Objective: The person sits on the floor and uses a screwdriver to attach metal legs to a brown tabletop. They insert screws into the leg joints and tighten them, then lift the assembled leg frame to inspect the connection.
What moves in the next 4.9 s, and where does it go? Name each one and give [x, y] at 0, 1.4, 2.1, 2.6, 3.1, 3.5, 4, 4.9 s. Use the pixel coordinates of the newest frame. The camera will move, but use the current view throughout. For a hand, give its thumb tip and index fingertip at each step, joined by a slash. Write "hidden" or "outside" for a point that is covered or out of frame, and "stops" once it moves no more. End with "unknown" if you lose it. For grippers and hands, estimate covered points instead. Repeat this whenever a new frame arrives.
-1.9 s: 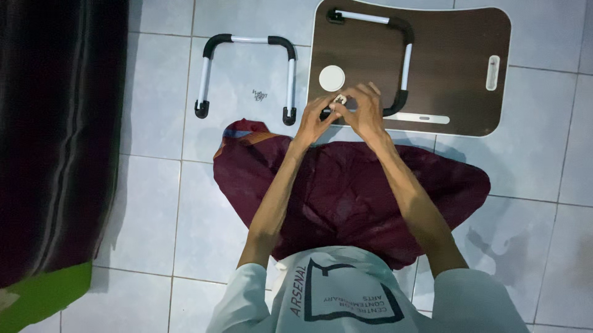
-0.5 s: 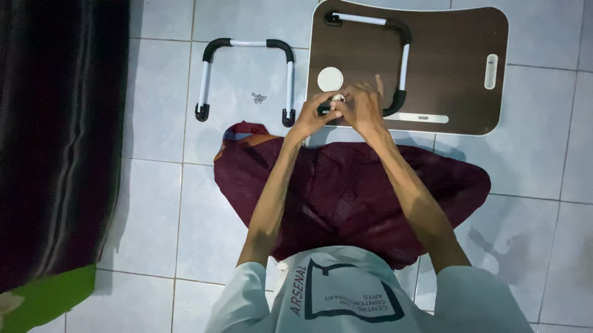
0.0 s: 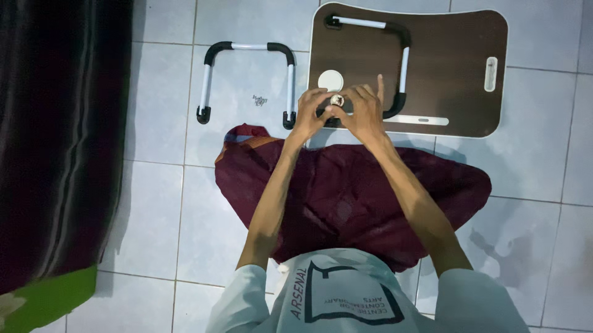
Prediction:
screwdriver with a white-capped handle: [336, 102] [340, 109] [331, 107] [336, 111] [334, 111] [332, 113] [330, 111] [335, 103]
left hand: [335, 110]/[334, 93] [326, 135]/[318, 108] [324, 133]/[326, 116] [321, 138]/[329, 117] [321, 139]/[328, 116] [329, 134]/[318, 106] [337, 135]/[322, 105] [337, 118]/[330, 104]
right hand: [329, 108]/[341, 95] [344, 112]/[337, 100] [319, 113]/[329, 95] [333, 119]/[331, 110] [334, 120]/[328, 109] [328, 116]/[346, 115] [330, 121]/[334, 112] [325, 103]/[340, 102]

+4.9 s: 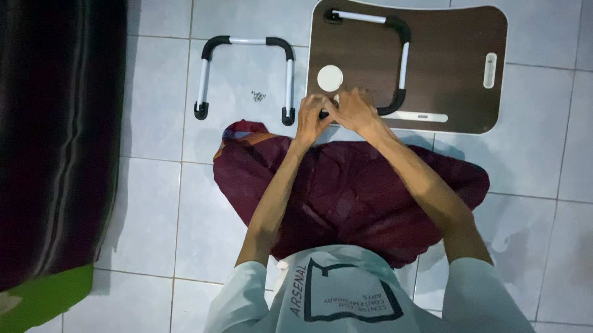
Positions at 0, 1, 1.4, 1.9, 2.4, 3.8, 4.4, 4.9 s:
left hand: [337, 116]/[330, 102] [336, 115]/[332, 104] [333, 109]/[327, 97] [331, 112]/[326, 93] [326, 134]/[317, 105] [324, 128]/[321, 107] stops
right hand: [325, 101]/[340, 100] [327, 101]/[341, 110] [325, 98]/[346, 104] [328, 112]/[334, 97] [326, 104]/[341, 107] [327, 104]/[342, 110] [323, 106]/[345, 89] [331, 112]/[331, 92]

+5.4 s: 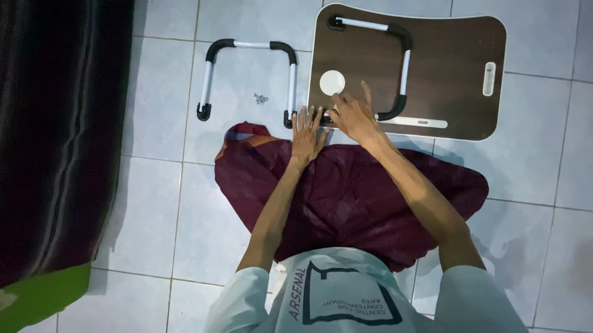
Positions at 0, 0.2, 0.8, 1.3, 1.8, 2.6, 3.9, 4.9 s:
left hand: [327, 130]/[320, 108] [332, 126]/[321, 104] [339, 117]/[335, 98] [338, 119]/[336, 101] [339, 120]/[337, 98] [341, 115]/[337, 98] [327, 131]/[322, 102] [323, 138]/[322, 110]
right hand: [328, 112]/[333, 97] [330, 109]/[346, 100] [325, 109]/[346, 95] [328, 109]/[343, 98] [333, 113]/[342, 101] [333, 111]/[340, 100] [338, 107]/[341, 91] [327, 106]/[343, 95]

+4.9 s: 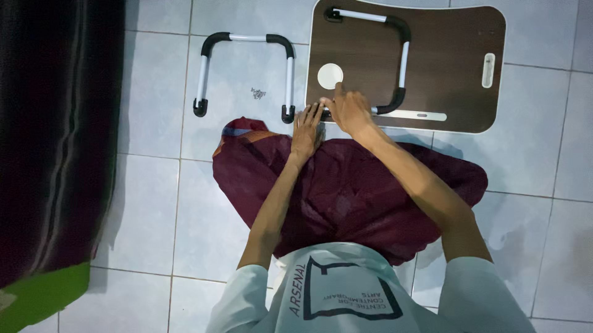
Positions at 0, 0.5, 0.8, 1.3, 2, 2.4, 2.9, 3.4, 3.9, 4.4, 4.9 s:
right hand: [325, 101]/[342, 90] [335, 115]/[337, 102] [344, 114]/[343, 113] [344, 109]/[332, 97] [326, 104]/[341, 91] [330, 121]/[325, 104] [330, 110]/[335, 95] [331, 110]/[339, 95] [334, 110]/[336, 94] [326, 107]/[328, 92] [340, 106]/[331, 88]

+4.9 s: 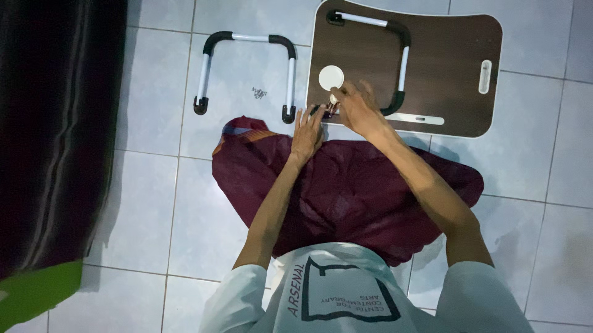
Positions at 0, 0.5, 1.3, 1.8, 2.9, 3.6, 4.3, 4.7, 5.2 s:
left hand: [322, 134]/[322, 106] [323, 133]/[321, 104] [331, 135]/[326, 108] [329, 136]/[327, 109] [333, 132]/[328, 106] [345, 113]/[342, 89] stops
right hand: [342, 107]/[333, 89] [335, 114]/[334, 93] [337, 111]/[340, 101] [337, 117]/[342, 107] [337, 114]/[342, 103] [340, 112]/[342, 100] [340, 106]/[343, 93] [341, 108]/[344, 98] [338, 107]/[341, 93]

